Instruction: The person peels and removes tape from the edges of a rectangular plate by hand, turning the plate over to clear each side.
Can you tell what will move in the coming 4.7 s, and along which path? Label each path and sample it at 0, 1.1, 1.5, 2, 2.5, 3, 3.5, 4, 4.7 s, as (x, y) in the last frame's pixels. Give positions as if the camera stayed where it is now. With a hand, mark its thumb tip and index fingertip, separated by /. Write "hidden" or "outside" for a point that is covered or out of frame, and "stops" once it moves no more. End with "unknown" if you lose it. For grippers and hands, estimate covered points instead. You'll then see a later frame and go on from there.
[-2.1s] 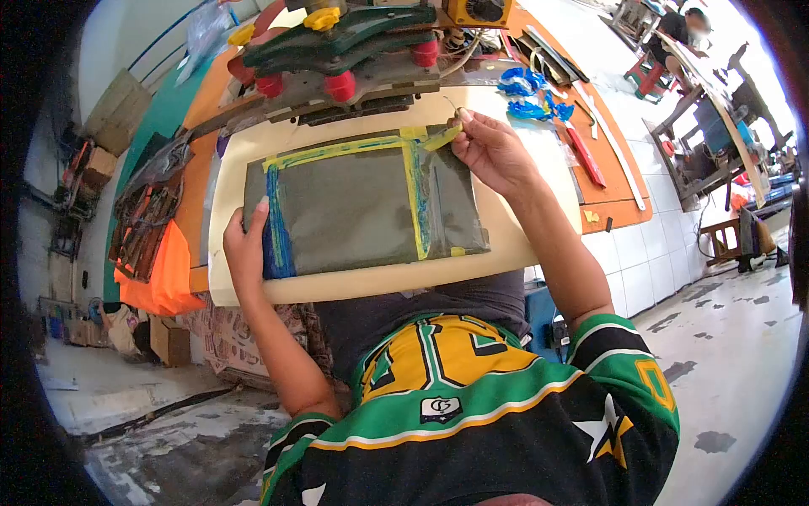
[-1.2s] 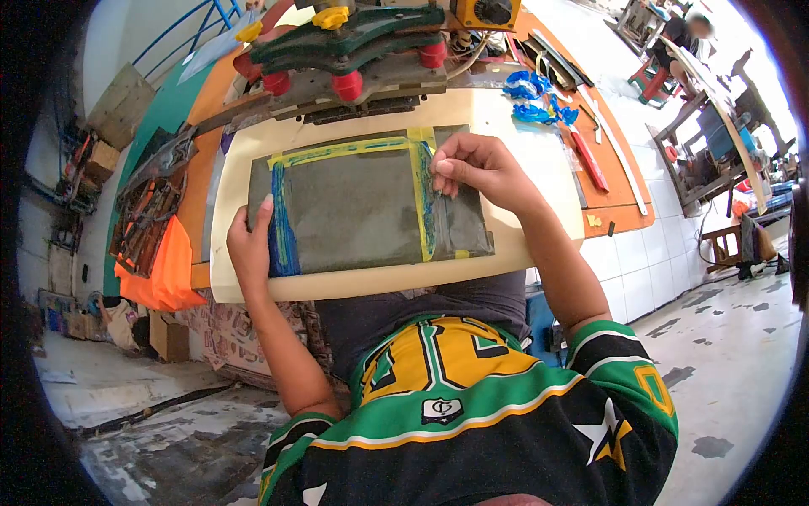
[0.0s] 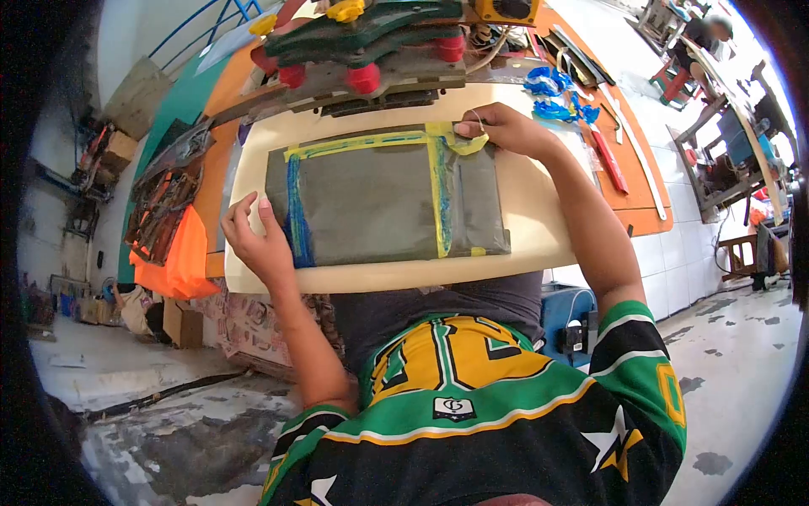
yellow tape strip with frayed end: (465, 147) (465, 147) (465, 147) (465, 147) (458, 154) (440, 144) (438, 146) (434, 145) (412, 134)
left hand: (262, 199)/(254, 197) outside/(492, 476) outside/(525, 421) (446, 161)/(451, 135) (456, 165)/(451, 154) (452, 148)/(437, 149) (450, 145)/(433, 146) (432, 146)/(421, 142) (419, 122)/(401, 134)
right hand: (457, 131)/(461, 138) (455, 127)/(462, 138) (459, 133)/(466, 135) (468, 155)/(464, 132) (466, 137)/(468, 137) stops

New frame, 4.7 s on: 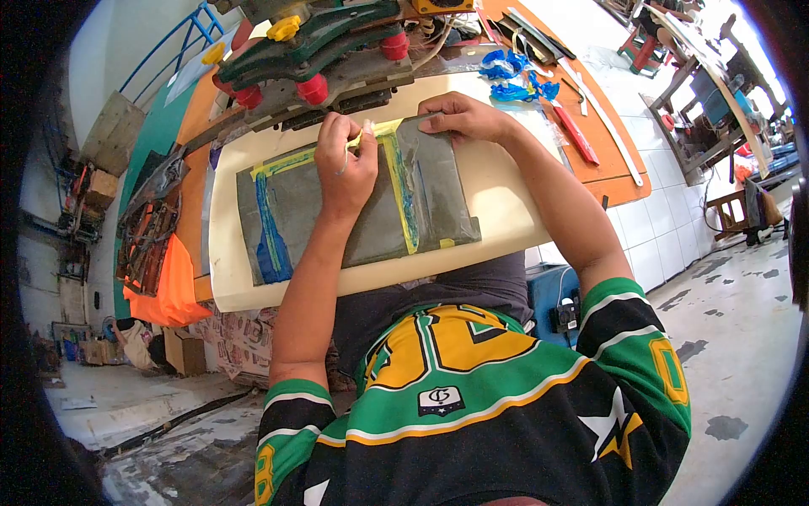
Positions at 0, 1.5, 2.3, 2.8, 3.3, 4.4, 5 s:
dark grey-green rectangular plate: (362, 200) (347, 236) (360, 293) (359, 310) (386, 306) (380, 257) (377, 213)
yellow tape strip with frayed end: (362, 137) (155, 170) (305, 357) (267, 336) (194, 388) (222, 350) (272, 334)
left hand: (370, 124)/(355, 138) (129, 197)/(142, 193) (312, 323)/(300, 294) (280, 307)/(282, 286) (188, 329)/(217, 318) (224, 317)/(248, 314) (276, 305)/(297, 307)
right hand: (421, 129)/(425, 135) (442, 209)/(448, 176) (441, 310)/(465, 286) (441, 319)/(466, 300) (536, 327)/(554, 266) (491, 299)/(486, 239) (494, 163)/(482, 190)

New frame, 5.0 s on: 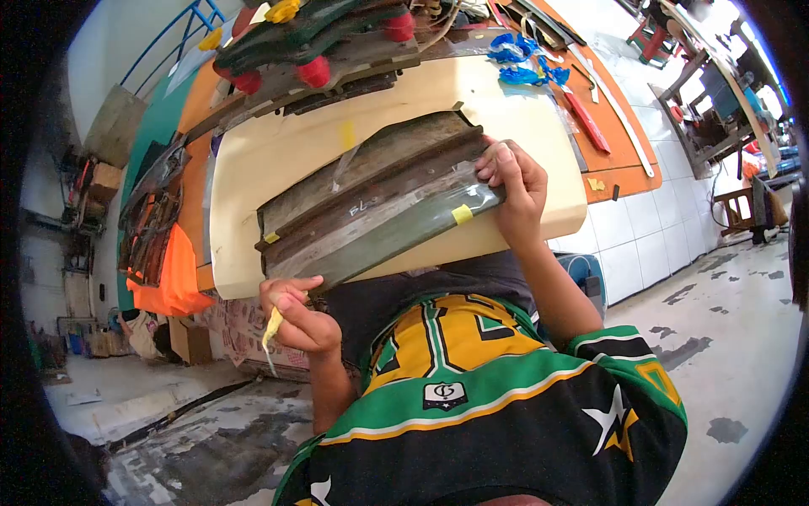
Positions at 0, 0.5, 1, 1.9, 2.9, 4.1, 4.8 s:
dark grey-green rectangular plate: (382, 199) (374, 193) (371, 189) (370, 186) stops
yellow tape strip with frayed end: (272, 326) (278, 307) (285, 280) (291, 259) (294, 257) (283, 260) (284, 258)
left hand: (277, 296)/(299, 297) (283, 285)/(305, 281) (295, 254)/(314, 257) (302, 234)/(317, 240) (306, 233)/(318, 240) (295, 238)/(312, 240) (297, 237)/(314, 243)
right hand: (505, 148)/(491, 176) (501, 145)/(492, 152) (463, 193)/(456, 183) (464, 208)/(456, 201) (448, 222)/(450, 211) stops

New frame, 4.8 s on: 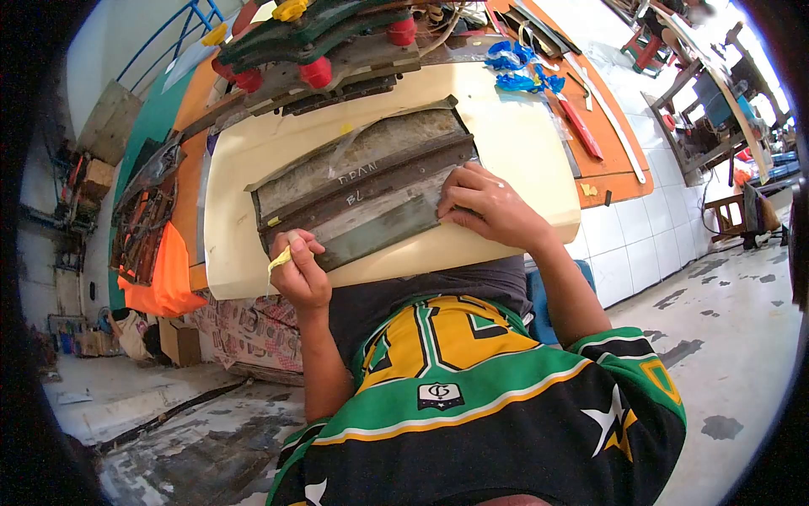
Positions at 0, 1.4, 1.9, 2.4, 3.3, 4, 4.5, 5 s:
dark grey-green rectangular plate: (367, 185) (369, 185) (369, 186) (369, 186) (374, 192) (359, 132) (346, 129) (344, 125)
yellow tape strip with frayed end: (281, 258) (281, 257) (347, 244) (461, 245) (424, 228) (409, 89) (412, 128) (429, 167)
yellow tape strip with blue stains: hidden (447, 222) hidden hidden hidden (424, 119) (427, 113) (431, 134)
left hand: (294, 236)/(310, 244) (295, 237)/(311, 243) (359, 240)/(341, 210) (423, 278)/(405, 213) (350, 249)/(349, 221) (310, 116)/(302, 108) (310, 97)/(305, 92) (308, 90)/(305, 85)
right hand: (448, 219)/(449, 211) (456, 227)/(460, 219) (437, 245)/(426, 216) (472, 220)/(459, 209) (456, 221)/(462, 214) (444, 104)/(444, 93) (449, 136)/(447, 127) (456, 175)/(455, 168)

